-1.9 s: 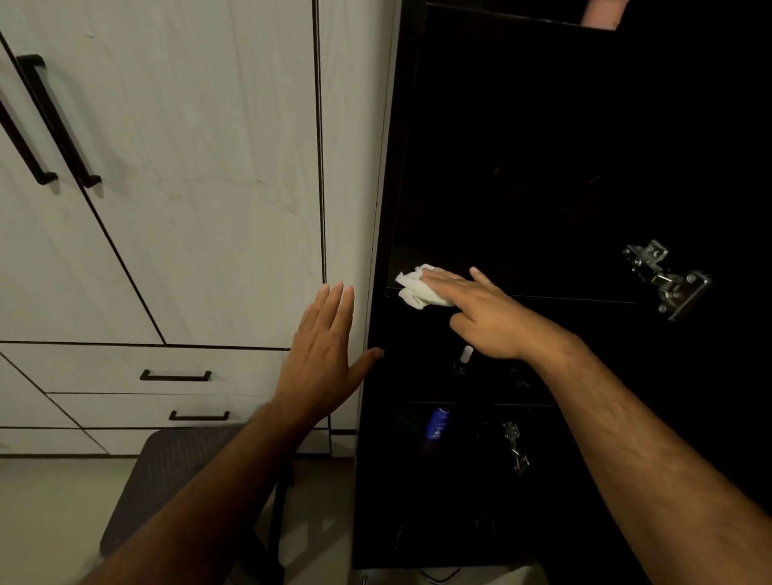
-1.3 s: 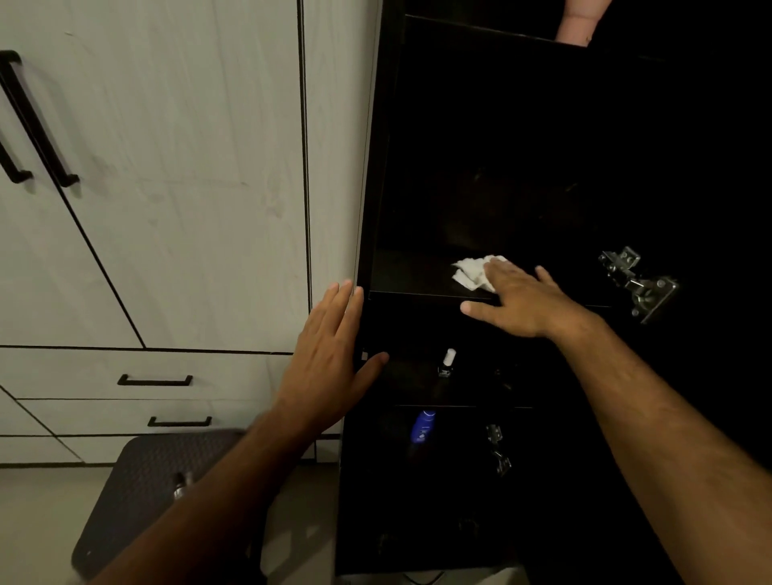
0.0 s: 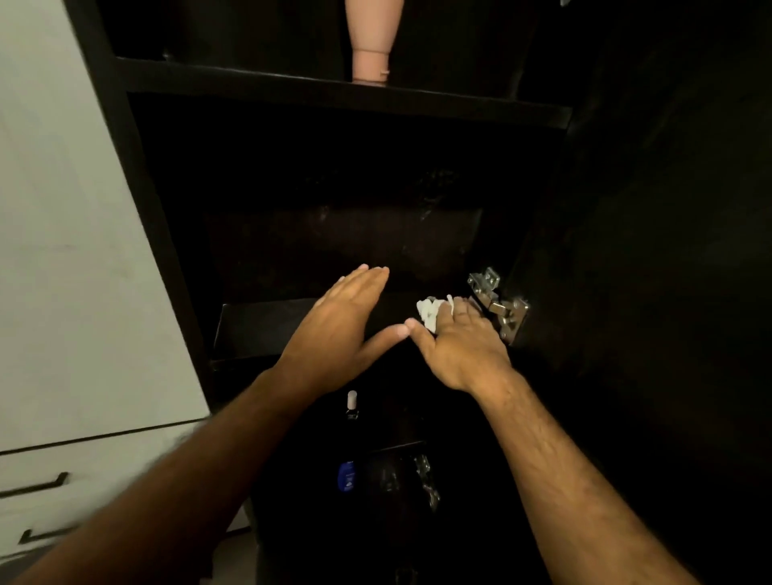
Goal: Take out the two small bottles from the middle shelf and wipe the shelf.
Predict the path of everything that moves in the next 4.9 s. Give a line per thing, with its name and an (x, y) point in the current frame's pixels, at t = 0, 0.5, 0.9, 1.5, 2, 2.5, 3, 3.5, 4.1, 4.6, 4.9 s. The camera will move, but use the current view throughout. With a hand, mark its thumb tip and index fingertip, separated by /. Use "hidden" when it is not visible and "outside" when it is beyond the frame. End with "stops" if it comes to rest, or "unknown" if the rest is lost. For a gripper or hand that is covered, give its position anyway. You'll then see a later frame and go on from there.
white crumpled tissue: (432, 312) (445, 317) (461, 224) (456, 255) (446, 257) (448, 253) (456, 260) (465, 244) (472, 231) (502, 147) (482, 144)
left hand: (409, 325)/(387, 258) (413, 324)/(417, 269) (405, 338)/(410, 284) (403, 337)/(409, 292) (402, 339)/(409, 291) (403, 340)/(410, 293) (400, 339)/(409, 291) (401, 341)/(410, 293) (400, 347)/(412, 299) stops
right hand: (410, 322)/(444, 298) (474, 324)/(436, 305) (439, 245)/(474, 197) (467, 279)/(463, 248) (444, 266)/(453, 264) (419, 286)/(463, 246) (418, 307)/(455, 250) (436, 305)/(465, 253) (441, 302)/(479, 230) (445, 218)/(522, 150) (436, 191)/(499, 160)

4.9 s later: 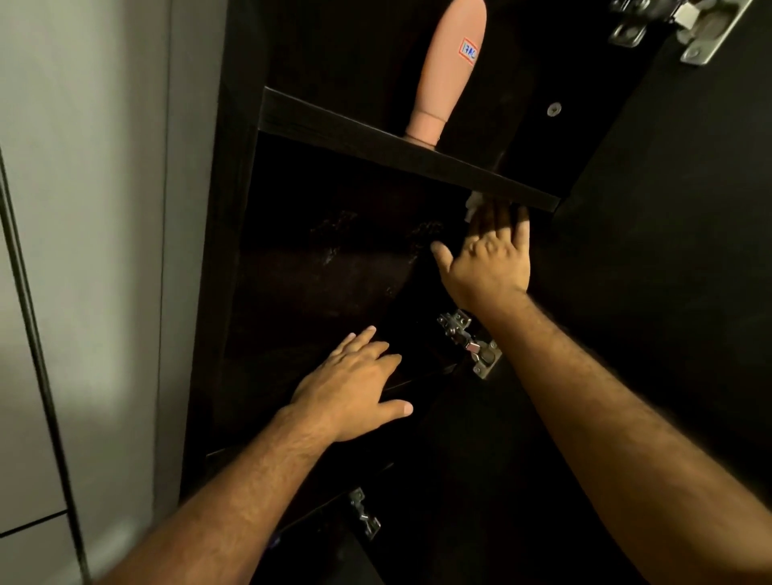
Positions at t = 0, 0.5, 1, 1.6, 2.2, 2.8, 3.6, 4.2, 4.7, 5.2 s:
white crumpled tissue: (475, 205) (451, 260) (483, 206) (451, 227) (423, 308) (469, 199) (390, 313) (446, 201) (385, 306) (437, 196)
left hand: (415, 399)/(405, 341) (415, 395)/(404, 335) (423, 366)/(396, 308) (398, 380)/(360, 297) (401, 382)/(355, 300) (398, 380)/(358, 297) (398, 383)/(363, 295) (399, 382)/(363, 295) (401, 377)/(357, 296) (403, 379)/(368, 287)
right hand: (436, 241)/(480, 219) (430, 297)/(447, 262) (455, 224)/(447, 220) (428, 274)/(439, 235) (390, 344)/(417, 305) (439, 233)/(453, 188) (414, 312)/(401, 313) (457, 195)/(455, 187) (399, 313)/(390, 317) (457, 189)/(461, 183)

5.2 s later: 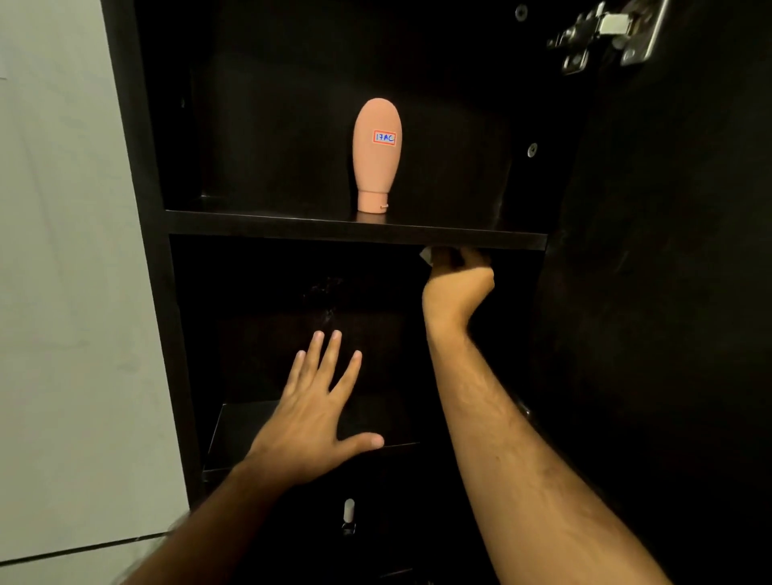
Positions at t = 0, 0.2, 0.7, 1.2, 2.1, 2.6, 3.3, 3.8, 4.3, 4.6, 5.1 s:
white crumpled tissue: (428, 255) (404, 268) (392, 339) (371, 328) (351, 315) (361, 339) (330, 358) (338, 261) (361, 272) (319, 251) (295, 342)
left hand: (389, 435)/(358, 342) (381, 421)/(346, 336) (333, 404)/(290, 334) (341, 411)/(290, 337) (339, 410)/(291, 338) (335, 410)/(292, 340) (330, 413)/(293, 339) (306, 408)/(280, 326) (291, 422)/(271, 340) (263, 420)/(233, 338) (282, 476)/(260, 395)
right hand: (445, 245)/(453, 239) (409, 285)/(402, 281) (401, 344)/(393, 349) (376, 335)/(375, 337) (358, 323)/(355, 324) (370, 342)/(367, 343) (352, 375)/(337, 368) (353, 280)/(345, 268) (374, 276)/(376, 271) (336, 250)/(340, 245) (316, 363)/(299, 353)

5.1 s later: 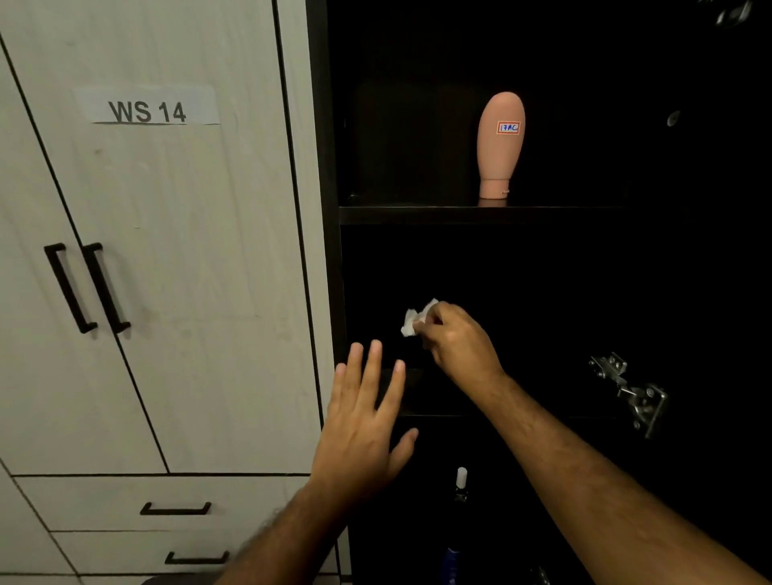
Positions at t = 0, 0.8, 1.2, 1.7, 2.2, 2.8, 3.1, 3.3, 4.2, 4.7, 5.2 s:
white crumpled tissue: (417, 318) (397, 328) (403, 242) (380, 307) (366, 240) (361, 361) (360, 332) (357, 275) (357, 352) (356, 282) (360, 355)
left hand: (415, 425)/(398, 356) (415, 426)/(391, 358) (371, 383)/(351, 317) (339, 365)/(303, 311) (335, 346)/(291, 292) (334, 353)/(288, 303) (330, 352)/(282, 300) (326, 342)/(275, 292) (325, 335)/(287, 288) (328, 335)/(296, 281) (329, 335)/(294, 281)
right hand: (435, 337)/(421, 328) (403, 330)/(404, 326) (408, 263)/(403, 256) (386, 308)/(382, 305) (377, 251)/(374, 250) (373, 363)/(371, 365) (370, 328)/(360, 340) (366, 264)/(357, 252) (362, 356)/(358, 335) (359, 288)/(358, 266) (363, 358)/(357, 352)

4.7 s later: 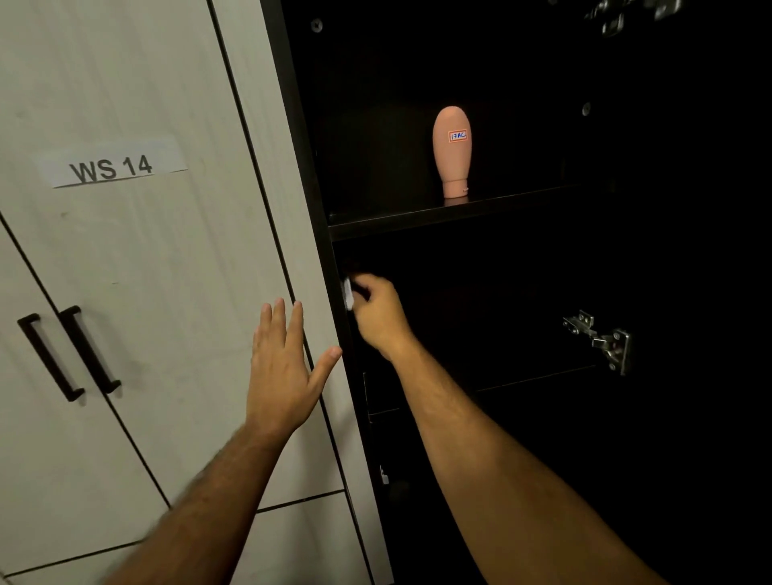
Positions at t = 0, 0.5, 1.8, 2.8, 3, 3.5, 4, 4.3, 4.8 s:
white crumpled tissue: (349, 293) (364, 360) (338, 292) (376, 409) (414, 415) (384, 422) (498, 396) (565, 380) (491, 437)
left hand: (336, 344)/(294, 302) (336, 344)/(292, 303) (276, 282)/(287, 263) (311, 387)/(321, 359) (307, 403)/(320, 374) (360, 443)/(349, 400) (464, 459)/(431, 405) (521, 436)/(479, 384) (537, 417)/(495, 367)
right hand: (353, 297)/(347, 278) (367, 362)/(360, 357) (342, 310)/(342, 263) (364, 436)/(365, 389) (409, 409)/(393, 395) (386, 423)/(377, 405) (491, 393)/(482, 380) (568, 368)/(557, 369) (580, 372)/(588, 374)

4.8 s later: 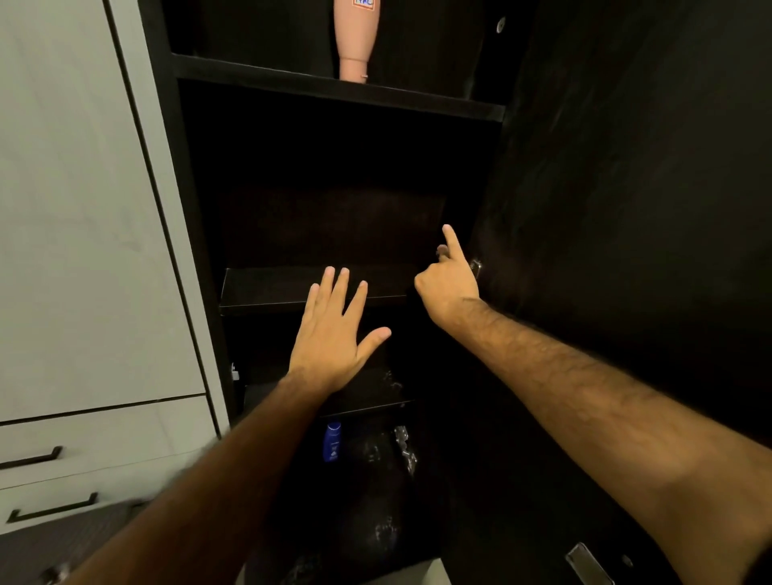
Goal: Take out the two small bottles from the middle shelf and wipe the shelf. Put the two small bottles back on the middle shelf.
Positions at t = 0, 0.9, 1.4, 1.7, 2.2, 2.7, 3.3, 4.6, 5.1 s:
white crumpled tissue: (347, 344) (174, 438) (3, 518) outside outside outside stops
dark nail polish bottle with black cap: (44, 584) (44, 584) (44, 584) (44, 584) (44, 584) (44, 584) (43, 583) (58, 473) (203, 455)
small clear bottle with orange end: (55, 582) (55, 582) (55, 582) (55, 582) (55, 582) (55, 582) (48, 577) (82, 469) (243, 457)
left hand: (386, 324)/(362, 278) (133, 460)/(128, 430) outside outside outside outside outside (55, 488)/(59, 481) (209, 466)/(208, 459)
right hand: (438, 295)/(444, 298) (174, 423)/(178, 422) (9, 503)/(18, 504) outside outside (6, 578)/(2, 577) (64, 575)/(69, 570) (99, 480)/(102, 468) (250, 463)/(251, 448)

